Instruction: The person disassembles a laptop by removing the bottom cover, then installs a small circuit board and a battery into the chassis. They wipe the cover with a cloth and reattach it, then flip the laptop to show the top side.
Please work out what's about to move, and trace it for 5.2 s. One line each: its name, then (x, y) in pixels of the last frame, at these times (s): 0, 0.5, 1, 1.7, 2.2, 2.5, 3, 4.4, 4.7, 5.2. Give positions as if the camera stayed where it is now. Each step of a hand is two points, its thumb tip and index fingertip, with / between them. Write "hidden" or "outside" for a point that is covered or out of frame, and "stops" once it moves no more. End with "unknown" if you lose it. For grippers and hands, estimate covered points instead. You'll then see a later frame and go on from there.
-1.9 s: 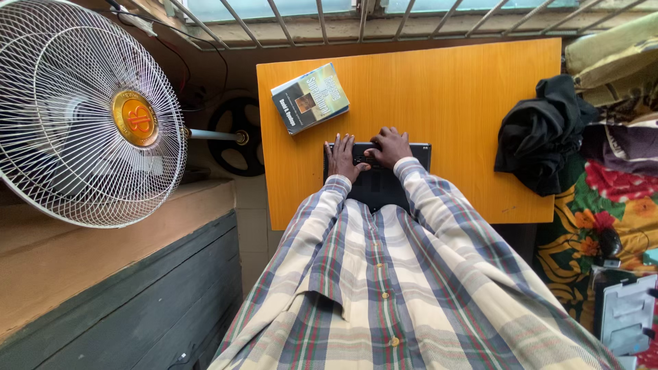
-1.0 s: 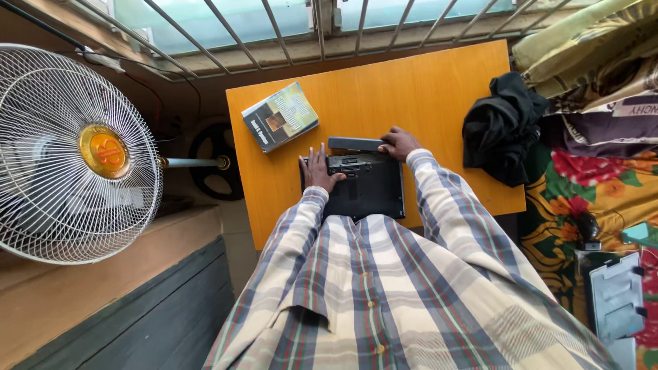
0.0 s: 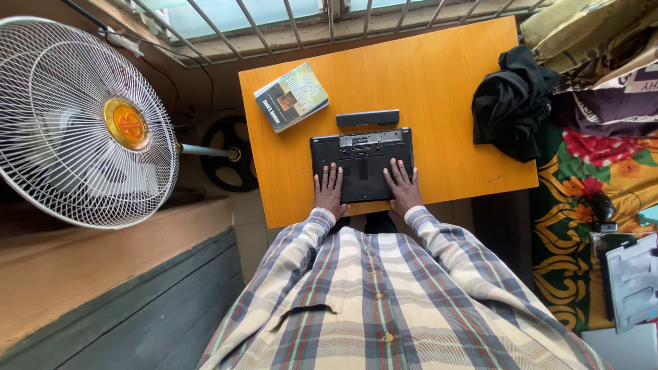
laptop bottom cover: (364, 175) (363, 170) (412, 125) (452, 156) (448, 144) (447, 147) (447, 144) stops
left hand: (347, 206)/(339, 167) (341, 199)/(329, 165) (299, 170)/(322, 160) (327, 187)/(313, 174) (328, 192)/(314, 174) (326, 192)/(313, 175) (329, 202)/(322, 179) (349, 205)/(351, 181) (342, 196)/(339, 171) (340, 199)/(340, 171)
right hand: (393, 201)/(385, 169) (401, 191)/(394, 175) (437, 158)/(434, 159) (469, 178)/(467, 180) (460, 171)/(459, 172) (461, 169)/(461, 175) (467, 166)/(479, 162) (348, 158)/(353, 154) (363, 163)/(366, 160) (354, 168)/(363, 169)

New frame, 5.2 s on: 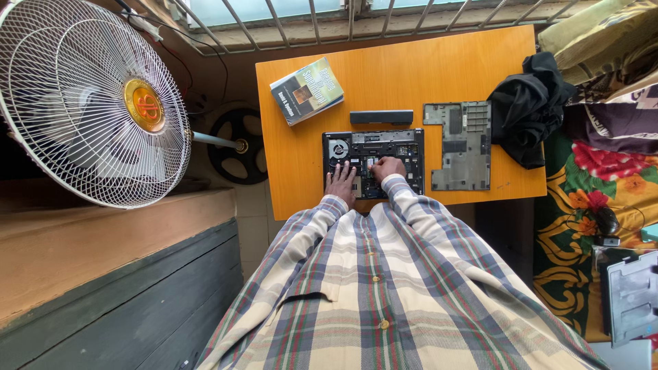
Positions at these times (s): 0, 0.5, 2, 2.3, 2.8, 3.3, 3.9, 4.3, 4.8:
green RAM stick: (371, 165) (379, 162) (449, 168) (453, 164) stops
dark RAM stick with blue-white label: hidden hidden (372, 169) (372, 169) (372, 169) (372, 169) (373, 168) (377, 166) (386, 168)
left hand: (352, 196)/(354, 167) (351, 195)/(355, 167) (362, 197)/(363, 175) (363, 202)/(372, 180) (365, 202)/(373, 177) (368, 193)/(372, 173) (361, 207)/(369, 182) (362, 209)/(371, 183) (362, 205)/(375, 183)
right hand: (368, 166)/(376, 167) (376, 161)/(380, 163) (452, 167)/(457, 170) (411, 158)/(414, 157) (374, 158)/(378, 152) (372, 158)/(376, 152) (377, 161)/(383, 162) (375, 168)/(382, 170) (384, 166)/(388, 169)

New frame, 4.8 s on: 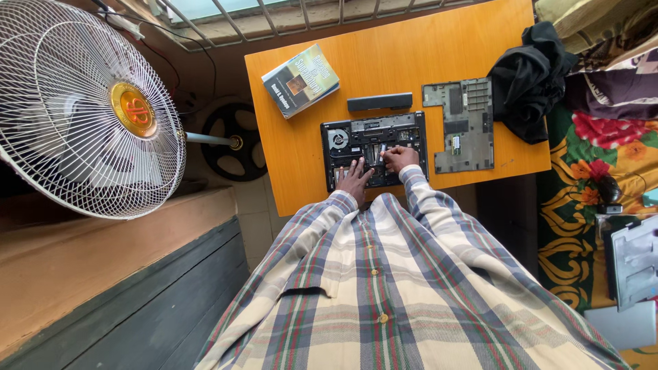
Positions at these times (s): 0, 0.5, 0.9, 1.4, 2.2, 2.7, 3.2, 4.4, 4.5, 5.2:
dark RAM stick with blue-white label: (382, 153) (429, 154) (502, 135) (557, 76) (538, 56) stops
black cloth: (529, 81) (529, 81) (529, 81) (541, 58) (550, 53) (548, 54) (547, 55) (548, 52) stops
left hand: (361, 193)/(373, 169) (375, 178)/(375, 159) (447, 128)/(450, 124) (511, 57)/(501, 57) (518, 54)/(518, 51) (516, 62)/(516, 64) (517, 64)/(515, 69) (521, 58)/(520, 64) stops
right hand: (381, 152)/(385, 154) (435, 153)/(434, 155) (509, 137)/(510, 133) (563, 78)/(558, 78) (544, 55)/(539, 56) stops

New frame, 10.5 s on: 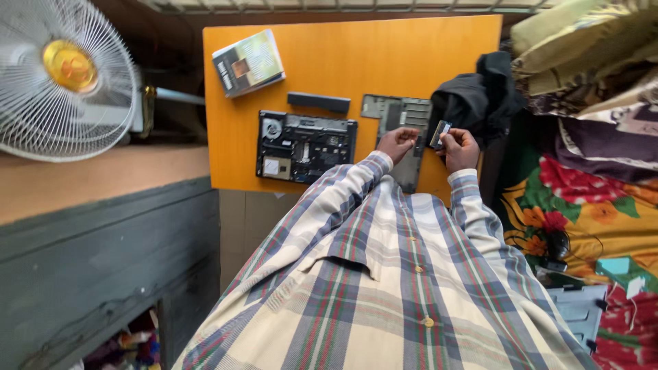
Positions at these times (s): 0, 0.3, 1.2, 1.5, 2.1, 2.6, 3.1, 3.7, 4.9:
dark RAM stick with blue-white label: (440, 135) (383, 151) (327, 154) (327, 156) (327, 154) (325, 155) stops
left hand: (418, 137)/(422, 127) (342, 154)/(345, 148) (308, 165)/(312, 145) (306, 166)/(308, 147) (301, 171)/(307, 150) stops
right hand: (447, 135)/(447, 133) (382, 148)/(383, 145) (324, 158)/(327, 154) (325, 158)/(328, 154) (324, 156)/(328, 151) (321, 157)/(326, 152) (321, 156)/(325, 152) (318, 157)/(322, 154) (315, 157)/(326, 160)

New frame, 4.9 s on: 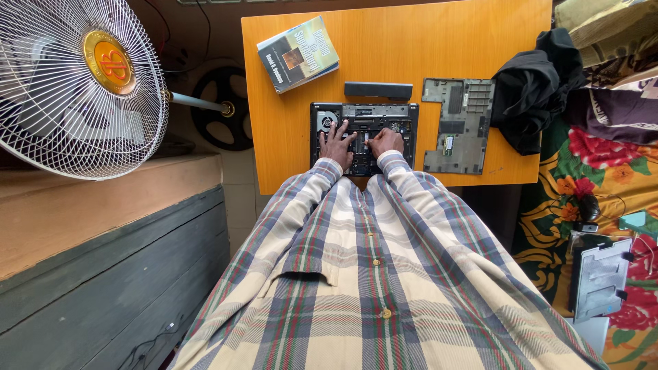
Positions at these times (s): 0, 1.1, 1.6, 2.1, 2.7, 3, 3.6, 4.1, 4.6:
green RAM stick: (448, 145) (442, 146) (479, 138) (539, 131) (569, 77) (563, 79) (549, 86) stops
black cloth: (535, 90) (535, 90) (535, 90) (546, 85) (548, 85) (541, 85) (546, 85) (532, 87) (530, 87)
left hand: (349, 155)/(356, 134) (347, 147)/(347, 132) (473, 119)/(476, 108) (532, 67)/(526, 57) (536, 72)/(528, 68) (527, 66)/(522, 69) (533, 82)/(507, 92) (505, 90)/(510, 89) (509, 91)/(506, 95)
right hand: (365, 141)/(376, 143) (432, 144)/(445, 146) (464, 143)/(471, 139) (523, 129)/(524, 127) (560, 74)/(557, 73) (553, 76)/(551, 76) (542, 82)/(538, 83) (537, 86)/(533, 86) (534, 87)/(530, 87)

